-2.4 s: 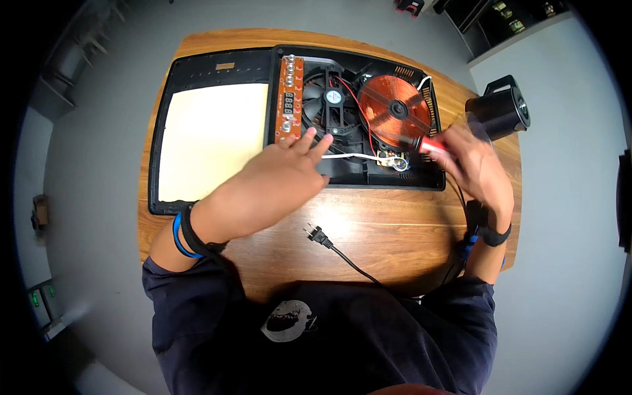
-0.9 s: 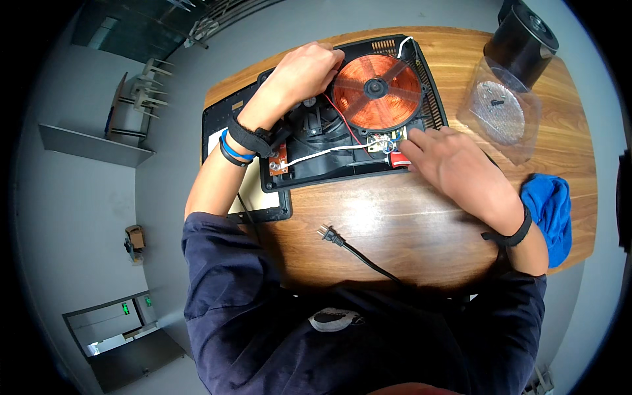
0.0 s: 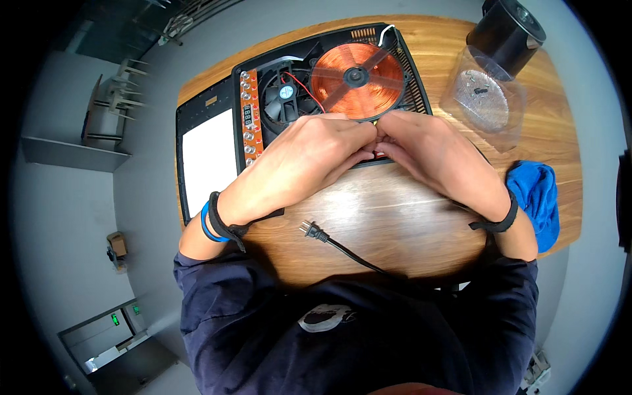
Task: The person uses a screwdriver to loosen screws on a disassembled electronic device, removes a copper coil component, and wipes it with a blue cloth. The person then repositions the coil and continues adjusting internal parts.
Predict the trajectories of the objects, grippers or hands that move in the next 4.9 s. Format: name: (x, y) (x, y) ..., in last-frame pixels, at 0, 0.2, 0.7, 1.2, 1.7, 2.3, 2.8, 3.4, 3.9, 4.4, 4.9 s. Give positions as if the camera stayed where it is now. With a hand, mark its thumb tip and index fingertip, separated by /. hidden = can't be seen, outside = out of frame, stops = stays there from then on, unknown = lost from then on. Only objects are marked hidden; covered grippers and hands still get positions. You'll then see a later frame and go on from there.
red and white flag-pattern screwdriver: (379, 154) (379, 154) (379, 154) (379, 154) (379, 154) (379, 154) (390, 151) (459, 116) (454, 115) (453, 86) (436, 87)
left hand: (368, 159)/(367, 146) (364, 155)/(362, 143) (363, 154)/(364, 141) (355, 168)/(359, 153) (348, 181)/(356, 163) (346, 183)/(358, 160) (338, 190)/(354, 161) (325, 186)/(341, 162) (319, 181)/(336, 163) (321, 189)/(330, 171) (345, 190)/(369, 156)
right hand: (382, 149)/(384, 136) (380, 152)/(384, 139) (381, 150)/(384, 135) (390, 144)/(393, 131) (456, 90)/(457, 84) (464, 92)/(464, 84) (416, 164)/(404, 141) (460, 134)/(463, 113) (455, 128)/(458, 110) (454, 90)/(454, 76) (440, 101)/(433, 80)

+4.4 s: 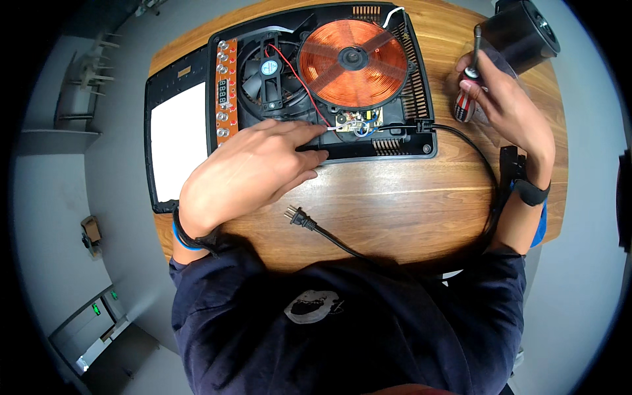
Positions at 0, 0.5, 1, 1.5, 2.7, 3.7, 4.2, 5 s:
red and white flag-pattern screwdriver: (469, 81) (454, 81) (454, 108) (450, 125) (471, 112) (465, 129) stops
blue cloth: (540, 223) (540, 223) (540, 223) (540, 223) (540, 223) (520, 208) (370, 133) (407, 139)
left hand: (310, 174)/(320, 153) (335, 175)/(364, 140) (346, 172)/(384, 144) (343, 165)/(385, 140) (344, 166)/(389, 139) (339, 182)/(376, 146) (331, 171)/(372, 141) (319, 165)/(371, 138)
right hand: (462, 82)/(463, 67) (447, 91)/(442, 68) (456, 119)/(456, 95) (452, 137)/(460, 121) (467, 121)/(481, 115) (526, 202)/(534, 172) (451, 153)/(422, 123) (455, 160)/(427, 129)

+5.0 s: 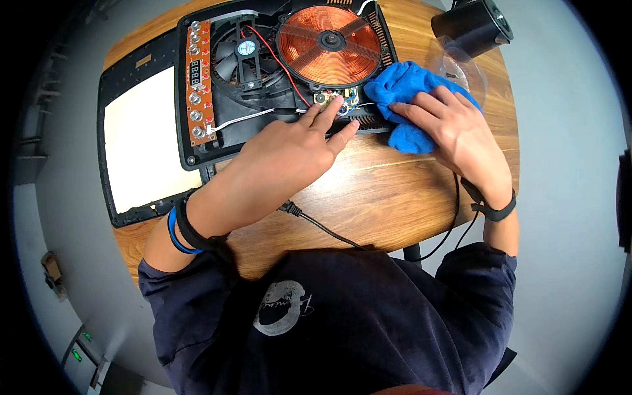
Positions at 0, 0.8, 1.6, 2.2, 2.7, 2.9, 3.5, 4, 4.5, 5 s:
blue cloth: (415, 101) (445, 138) (457, 161) (450, 163) (432, 135) (446, 153) (473, 171) (504, 149) (468, 156) (501, 132)
black power cord with plug: (290, 208) (290, 208) (290, 208) (290, 208) (290, 208) (290, 208) (330, 218) (431, 248) (432, 243) (434, 237)
left hand: (295, 148)/(348, 117) (297, 145)/(351, 117) (298, 144)/(352, 119) (292, 145)/(354, 119) (284, 146)/(353, 119) (283, 145)/(352, 119) (286, 142)/(348, 118) (288, 140)/(349, 118) (283, 146)/(344, 121) (277, 160)/(344, 140)
right hand: (427, 132)/(399, 105) (451, 176)/(442, 144) (450, 169)/(448, 139) (449, 163)/(447, 133) (420, 129)/(425, 96) (445, 156)/(443, 123) (475, 163)/(475, 131) (508, 152)/(506, 132) (458, 173)/(462, 148) (501, 141)/(505, 124)

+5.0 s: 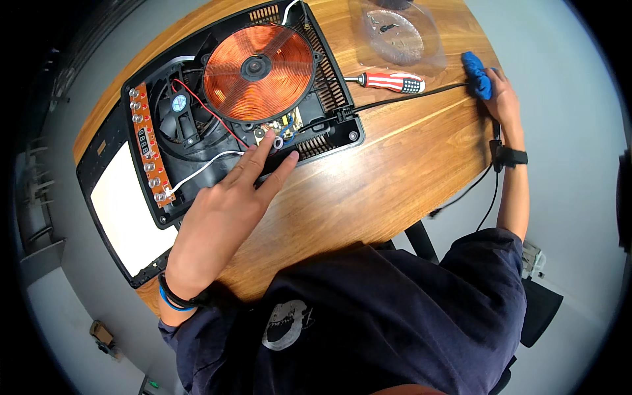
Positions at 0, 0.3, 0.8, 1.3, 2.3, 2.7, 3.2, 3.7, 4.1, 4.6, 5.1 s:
red and white flag-pattern screwdriver: (381, 81) (381, 81) (381, 81) (381, 81) (381, 81) (381, 81) (381, 81) (371, 73) (378, 76) (385, 46) (328, 90)
blue cloth: (478, 77) (489, 66) (472, 76) (488, 72) (500, 87) (444, 41) (450, 56) (407, 82) stops
black power cord with plug: (436, 212) hidden hidden hidden hidden (514, 151) (511, 153) (506, 156) (506, 156) hidden hidden
left hand: (238, 193)/(293, 153) (239, 192)/(295, 152) (241, 193)/(289, 154) (241, 189)/(292, 150) (240, 192)/(290, 151) (241, 191)/(291, 149) (253, 187)/(293, 148) (254, 186)/(294, 147) (251, 189)/(293, 150) (250, 184)/(295, 144) (254, 188)/(293, 149)
right hand: (482, 87)/(480, 68) (496, 79)/(493, 60) (464, 103)/(460, 74) (486, 84)/(482, 57) (486, 100)/(498, 82) (450, 62)/(451, 36) (449, 61)/(461, 35) (401, 85)/(393, 67) (401, 82)/(395, 68) (416, 55)/(411, 30) (376, 90)/(362, 64)

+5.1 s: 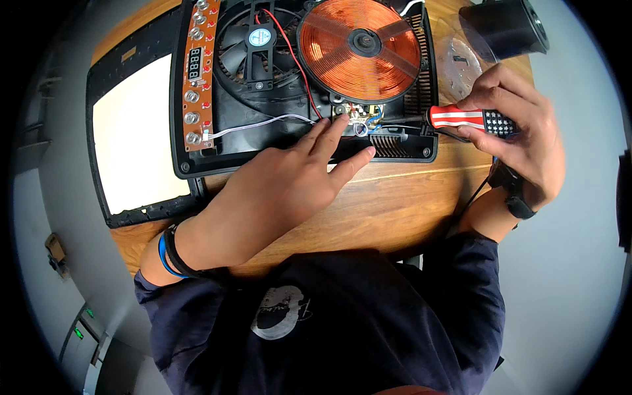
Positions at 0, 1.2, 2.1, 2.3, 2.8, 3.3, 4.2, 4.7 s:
red and white flag-pattern screwdriver: (449, 118) (439, 109) (448, 100) (442, 124) (443, 107) (432, 126) (435, 132) (443, 140)
right hand: (470, 132)/(472, 105) (472, 110)/(474, 78) (471, 99)/(481, 62) (472, 136)/(475, 103) (472, 115)/(473, 81) (463, 147)/(462, 123) (467, 153)/(461, 121) (467, 151)/(466, 128)

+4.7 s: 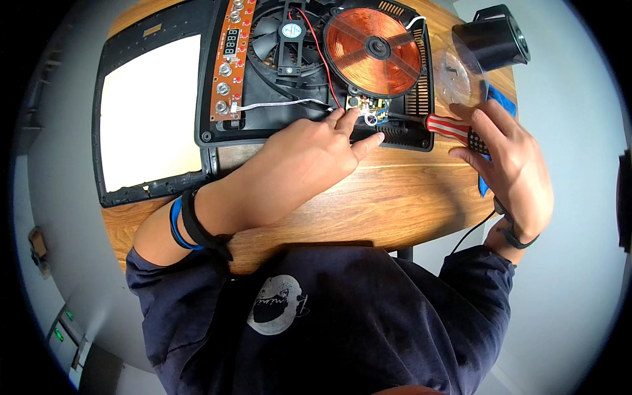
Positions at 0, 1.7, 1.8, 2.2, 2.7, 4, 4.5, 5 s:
left hand: (328, 149)/(371, 127) (384, 102)/(382, 104) (382, 101)/(381, 103) (379, 105)/(378, 106) (395, 111)/(399, 105) (420, 138)/(425, 127) (371, 137)/(383, 128) (376, 136)/(386, 128)
right hand: (460, 139)/(460, 119) (457, 144)/(462, 127) (458, 144)/(463, 128) (451, 132)/(455, 109) (450, 136)/(448, 105) (433, 145)/(434, 130) (458, 100)/(462, 99) (465, 92)/(467, 90)

